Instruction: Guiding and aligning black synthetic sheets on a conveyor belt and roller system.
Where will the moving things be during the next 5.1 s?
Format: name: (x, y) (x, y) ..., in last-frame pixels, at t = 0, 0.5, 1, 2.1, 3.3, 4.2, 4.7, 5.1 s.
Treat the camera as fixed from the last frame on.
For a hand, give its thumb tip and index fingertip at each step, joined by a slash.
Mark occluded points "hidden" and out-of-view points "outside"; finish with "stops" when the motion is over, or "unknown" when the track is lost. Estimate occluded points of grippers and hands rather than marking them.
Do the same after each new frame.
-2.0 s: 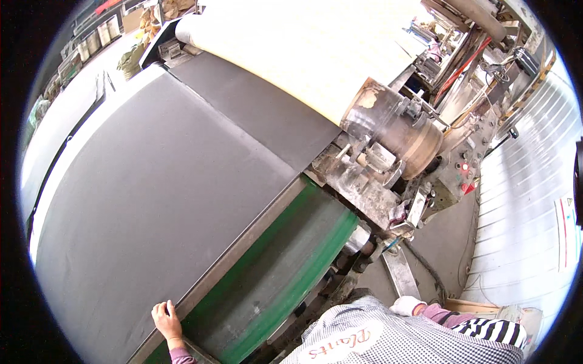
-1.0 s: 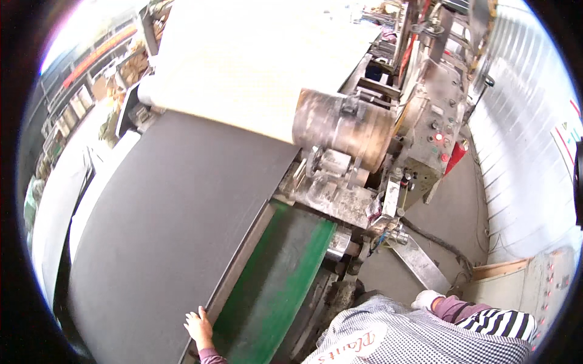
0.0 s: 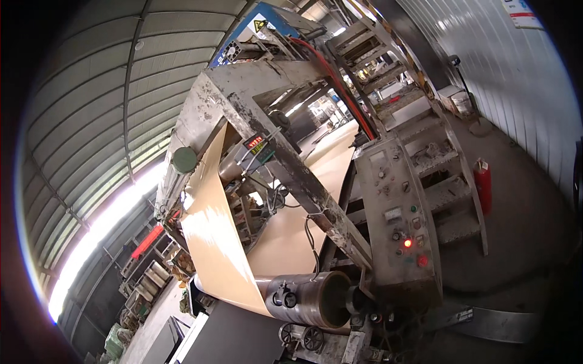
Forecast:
black synthetic sheet: (232, 346) outside outside outside hidden hidden hidden hidden
right hand: outside outside outside (277, 354)/(278, 353) outside outside outside outside

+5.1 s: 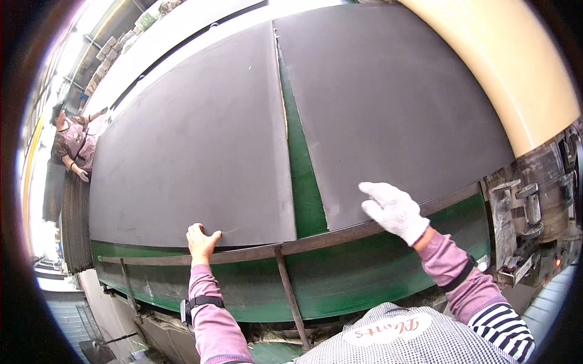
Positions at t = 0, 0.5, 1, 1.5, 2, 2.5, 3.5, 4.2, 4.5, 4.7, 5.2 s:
black synthetic sheet: (191, 150) (260, 134) (367, 111) (422, 111) (349, 116) (360, 138) (446, 96) stops
black synthetic sheet: hidden hidden hidden hidden (157, 31) (157, 31) (157, 31) (224, 146) (256, 137) (292, 128) (376, 113)
left hand: (217, 235)/(200, 228) (205, 233)/(196, 236) (256, 239)/(251, 229) (330, 228)/(327, 212) (283, 237)/(277, 233) (273, 235)/(260, 228) (322, 219)/(310, 213) (194, 247)/(187, 244) (214, 246)/(211, 245) (245, 243)/(242, 240) (261, 243)/(264, 233)
right hand: (366, 206)/(365, 187) (389, 191)/(389, 168) (430, 188)/(434, 171) (475, 165)/(473, 151) (447, 266)/(441, 268) (438, 289)/(433, 276) (443, 265)/(442, 252) (355, 194)/(359, 180) (393, 182)/(397, 172) (425, 169)/(424, 167) (472, 158)/(471, 156)

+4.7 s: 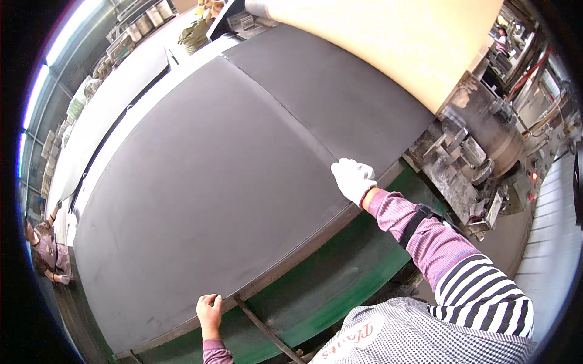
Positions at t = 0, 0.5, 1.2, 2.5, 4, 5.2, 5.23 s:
black synthetic sheet: (200, 196) (263, 151) (274, 134) (280, 142) (329, 105) hidden hidden
black synthetic sheet: hidden hidden hidden (113, 248) (192, 206) (267, 141) (265, 141)
left hand: (217, 299)/(214, 298) (229, 295)/(227, 286) (227, 274)/(211, 263) (258, 265)/(250, 254) (219, 297)/(215, 296) (233, 267)/(214, 260) (228, 272)/(208, 267)
right hand: (339, 174)/(339, 172) (388, 138)/(387, 137) (380, 258)/(374, 249) (395, 281)/(389, 273) (331, 184)/(333, 180) (396, 178)/(392, 169) (398, 192)/(394, 182)

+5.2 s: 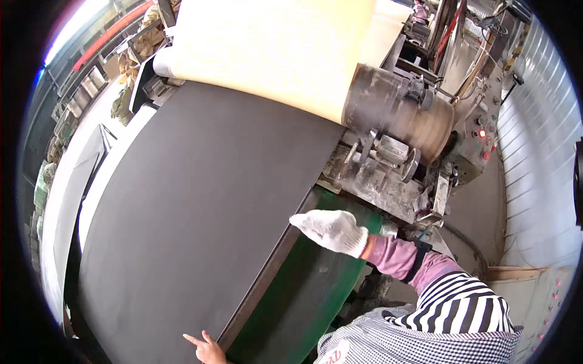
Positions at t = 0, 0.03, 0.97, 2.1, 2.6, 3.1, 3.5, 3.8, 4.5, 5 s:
black synthetic sheet: (196, 209) (195, 210) (210, 204) (260, 135) (260, 135) (260, 135) (260, 135) hidden hidden hidden
black synthetic sheet: hidden hidden (107, 316) (131, 336) (145, 302) (175, 223) (193, 213) (188, 215) (151, 287) (178, 250)
left hand: (206, 329)/(190, 327) (204, 334)/(188, 333) (220, 323)/(217, 325) (188, 351)/(183, 352) outside (203, 354)/(201, 350) (235, 317)/(230, 312) (239, 299)/(227, 288) (236, 310)/(215, 308) (224, 326)/(215, 320)
right hand: (304, 221)/(296, 214) (310, 234)/(302, 226) (355, 300)/(347, 292) (309, 280)/(300, 276) (245, 255)/(246, 253) (287, 194)/(287, 192) (295, 186)/(296, 167) (292, 281)/(281, 270) (340, 306)/(332, 302) (332, 316)/(324, 308)

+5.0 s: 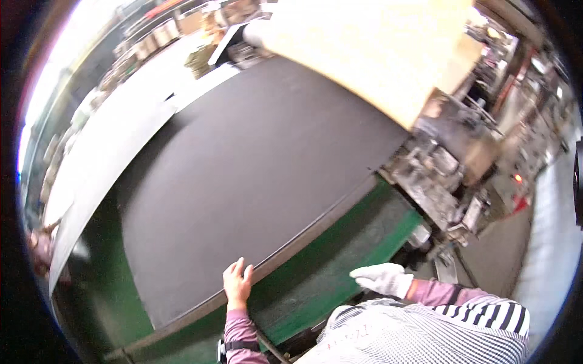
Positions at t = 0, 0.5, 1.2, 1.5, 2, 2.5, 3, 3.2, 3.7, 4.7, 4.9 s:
black synthetic sheet: (251, 177) (278, 153) (280, 158) (280, 158) (280, 158) (280, 158) hidden hidden hidden hidden hidden
black synthetic sheet: (105, 173) (105, 173) (155, 239) (175, 224) (229, 182) (277, 152) (262, 157) (221, 184) (246, 177) (267, 171) (264, 170)
left hand: (251, 266)/(243, 259) (260, 258)/(253, 263) (212, 280)/(206, 279) (240, 271)/(232, 267) (203, 296)/(200, 294) (259, 271)/(254, 263) (235, 259)/(215, 251) (239, 277)/(211, 269) (251, 263)/(245, 258) (257, 260)/(246, 265) (246, 262)/(238, 253)
right hand: (362, 282)/(357, 274) (376, 270)/(372, 261) (325, 224)/(318, 216) (286, 227)/(286, 220) (350, 176)/(349, 175) (378, 159)/(379, 155) (358, 222)/(353, 213) (390, 271)/(390, 270) (420, 324)/(423, 321) (436, 317)/(441, 316) (435, 294)/(440, 292)

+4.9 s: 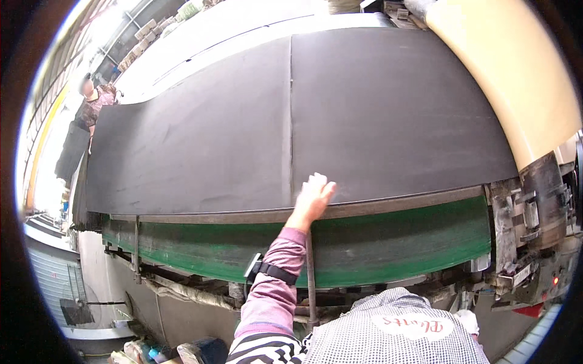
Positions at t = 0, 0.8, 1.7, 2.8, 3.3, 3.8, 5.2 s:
black synthetic sheet: (191, 141) (266, 123) (409, 109) (329, 137) (419, 116) (393, 113) (393, 113)
black synthetic sheet: hidden hidden hidden (191, 103) (191, 103) (191, 103) (324, 117)
left hand: (331, 192)/(327, 180) (236, 196)/(231, 208) (347, 206)/(343, 200) (366, 204)/(349, 186) (348, 187)/(341, 176) (341, 188)/(336, 178) (262, 210)/(262, 198)
right hand: (453, 317)/(456, 318) (408, 186)/(407, 167) (470, 176)/(476, 165) (428, 255)/(425, 246) (435, 261)/(434, 253) (445, 237)/(443, 230) (444, 169)/(445, 168)

